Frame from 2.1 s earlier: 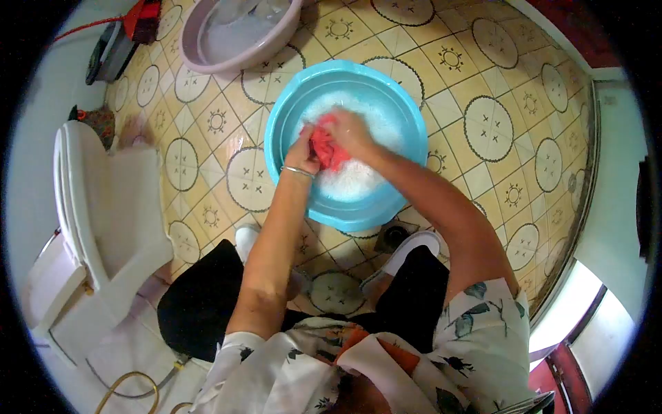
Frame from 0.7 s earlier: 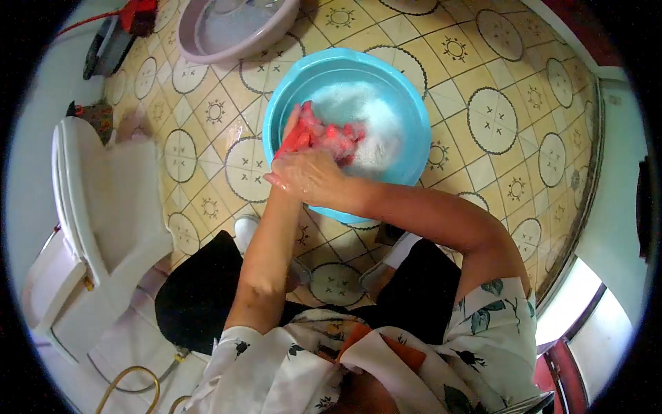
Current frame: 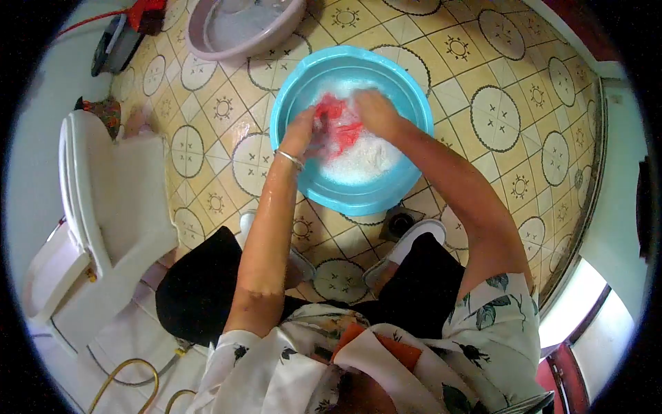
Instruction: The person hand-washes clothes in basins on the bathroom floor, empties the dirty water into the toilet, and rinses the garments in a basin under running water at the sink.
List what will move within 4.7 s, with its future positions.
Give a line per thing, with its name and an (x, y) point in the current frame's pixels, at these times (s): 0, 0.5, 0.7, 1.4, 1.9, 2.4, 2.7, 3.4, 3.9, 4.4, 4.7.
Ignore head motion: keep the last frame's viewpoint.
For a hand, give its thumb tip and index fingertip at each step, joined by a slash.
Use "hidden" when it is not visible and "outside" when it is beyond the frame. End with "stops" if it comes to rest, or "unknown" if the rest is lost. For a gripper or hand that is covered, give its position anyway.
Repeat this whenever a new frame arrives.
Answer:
red and white garment: (335, 124) (308, 129) (314, 153) (312, 118) (304, 128) (326, 118) (317, 120) (280, 147) (328, 117) (307, 132) (297, 141)
left hand: (313, 105)/(316, 112) (299, 114)/(318, 104) (323, 121)/(335, 107) (285, 109)/(316, 112) (292, 104)/(329, 101) (291, 108)/(315, 102) (279, 108)/(312, 110) (293, 110)/(317, 108) (293, 106)/(323, 104) (289, 102)/(320, 102) (295, 112)/(320, 109)
right hand: (353, 115)/(350, 104) (262, 193)/(258, 178) (297, 128)/(294, 115) (324, 132)/(324, 114) (272, 186)/(267, 162) (351, 114)/(357, 99) (327, 127)/(327, 116) (275, 143)/(283, 136) (349, 112)/(353, 94) (271, 198)/(264, 182) (289, 130)/(293, 122)

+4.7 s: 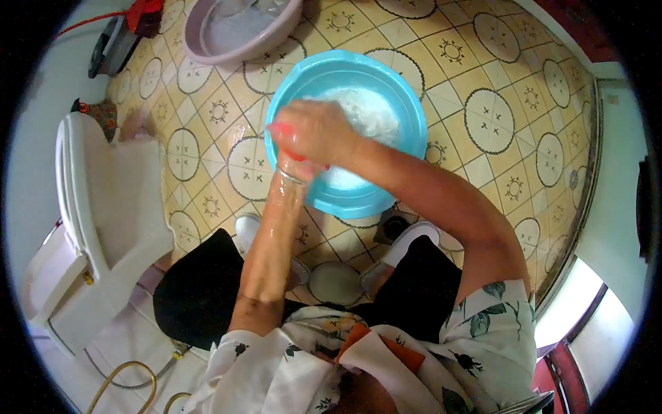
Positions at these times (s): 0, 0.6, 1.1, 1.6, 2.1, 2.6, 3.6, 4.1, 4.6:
red and white garment: (292, 145) (339, 151) (296, 157) (310, 141) (329, 130) (303, 150) (326, 136) (311, 144) (326, 145)
left hand: (290, 116)/(314, 114) (314, 120)/(310, 125) (299, 119)/(323, 116) (304, 117)/(312, 111) (318, 128)/(314, 122) (304, 125)/(326, 122) (308, 123)/(321, 127) (311, 127)/(327, 124) (305, 117)/(321, 114)
right hand: (283, 134)/(288, 126) (347, 136)/(353, 130) (260, 217)/(255, 202) (309, 121)/(319, 115) (361, 129)/(353, 109) (272, 212)/(264, 201) (360, 119)/(353, 110) (280, 212)/(276, 202) (316, 111)/(327, 107)

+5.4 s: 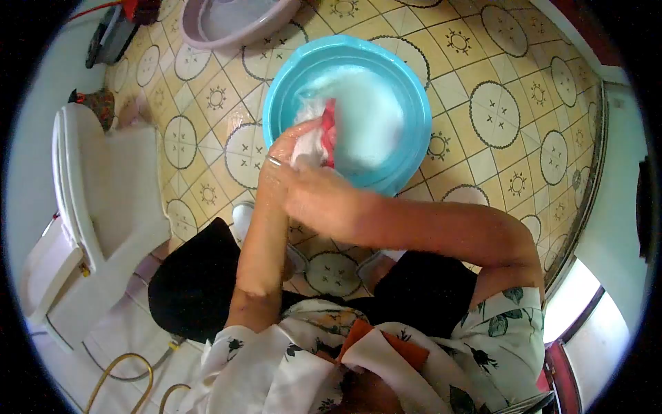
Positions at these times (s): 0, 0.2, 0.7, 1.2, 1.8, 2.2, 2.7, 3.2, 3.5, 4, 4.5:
red and white garment: (316, 135) (307, 132) (336, 140) (326, 111) (351, 133) (354, 118) (341, 128) (350, 122) (334, 117) (347, 109) (237, 180)
left hand: (313, 114)/(330, 117) (307, 116)/(321, 116) (330, 115)/(351, 113) (300, 105)/(349, 95) (375, 132)/(372, 126) (319, 105)/(376, 118) (343, 126)/(386, 122) (382, 121)/(374, 106) (363, 117)/(362, 113) (370, 115)/(362, 114) (255, 211)/(262, 204)
right hand: (305, 204)/(304, 196) (301, 211)/(299, 205) (320, 91)/(318, 93) (361, 62)/(303, 55) (329, 119)/(341, 99) (360, 30)/(298, 54) (327, 99)/(333, 82) (317, 100)/(334, 98) (304, 89)/(328, 99) (322, 81)/(341, 94) (395, 90)/(405, 86)

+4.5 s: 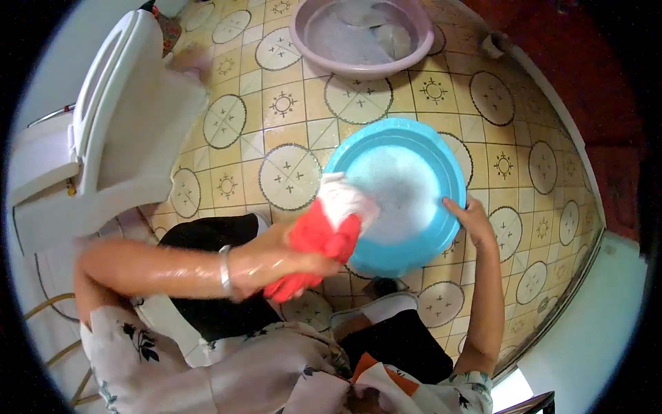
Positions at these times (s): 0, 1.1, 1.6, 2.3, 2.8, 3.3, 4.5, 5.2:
red and white garment: (326, 230) (267, 143) (225, 190) (251, 127) (255, 186) (35, 257) hidden hidden
blue plastic basin: (394, 197) (272, 212) (272, 212) (414, 220) (392, 216) (187, 16) hidden hidden
white toilet seat: (104, 88) (110, 75) (42, 122) (28, 159) stops
left hand: (340, 268)/(334, 257) (271, 160)/(287, 150) (232, 141)/(258, 133) (265, 136)/(269, 136) (272, 197)/(267, 187) (25, 274)/(43, 246) unknown
right hand: (448, 196)/(452, 192) (124, 29)/(130, 37) unknown

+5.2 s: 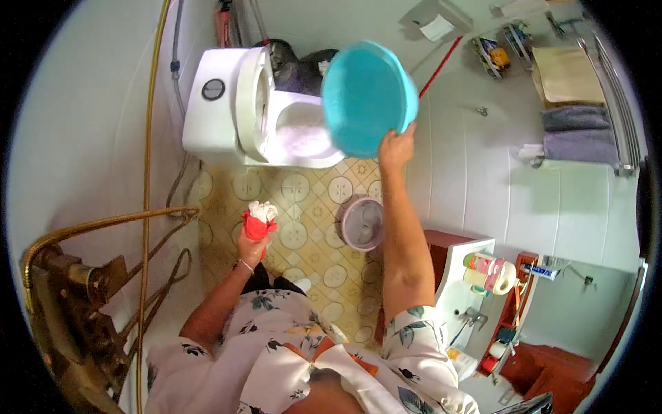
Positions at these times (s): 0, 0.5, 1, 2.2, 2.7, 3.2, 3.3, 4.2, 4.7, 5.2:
red and white garment: (259, 221) (376, 236) (447, 319) (447, 319) (447, 319) (443, 317) stops
blue plastic basin: (368, 99) (360, 224) (443, 326) (444, 317) stops
dark blue toothbrush: hidden hidden (460, 332) (460, 332) (460, 332) (460, 332) (460, 332) (466, 338) (519, 348) (521, 324)
left hand: (270, 233)/(257, 215) (362, 257)/(381, 215) outside (480, 319)/(483, 316) (468, 321)/(469, 316) (453, 317)/(453, 312) (451, 318)/(451, 312) (445, 312)/(445, 305) (443, 307)/(444, 302) (440, 300)/(440, 295)
right hand: (391, 135)/(407, 123) (378, 265)/(373, 261) (430, 362)/(425, 355) (430, 333)/(424, 330) (479, 337)/(470, 330) (462, 337)/(456, 333) (459, 337)/(455, 335) (468, 341)/(468, 341) (520, 349)/(519, 350) (520, 362)/(521, 361)

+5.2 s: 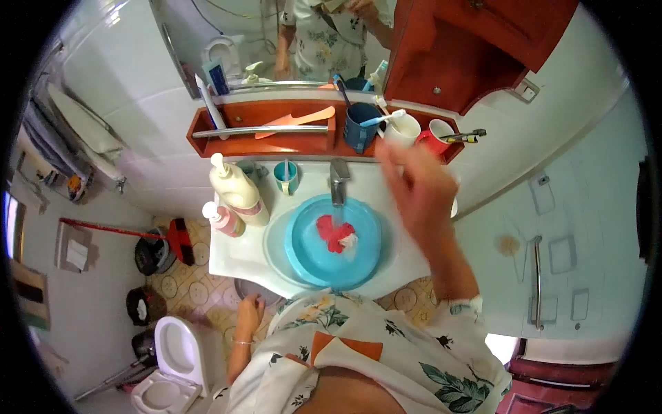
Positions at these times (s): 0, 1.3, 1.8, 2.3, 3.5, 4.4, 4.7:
red and white garment: (336, 235) (336, 235) (336, 235) (321, 235) (324, 247) (319, 233) (312, 242)
left hand: (262, 302)/(260, 297) (257, 316)/(250, 315) (281, 302)/(278, 303) (313, 232)/(316, 239) (322, 236)/(325, 234) (311, 218)/(326, 220) (314, 224)/(324, 224)
right hand: (378, 166)/(381, 155) (402, 341)/(405, 342) (377, 260)/(379, 258) (323, 243)/(333, 226) (337, 220)/(339, 224) (291, 250)/(294, 242) (311, 221)/(315, 222)

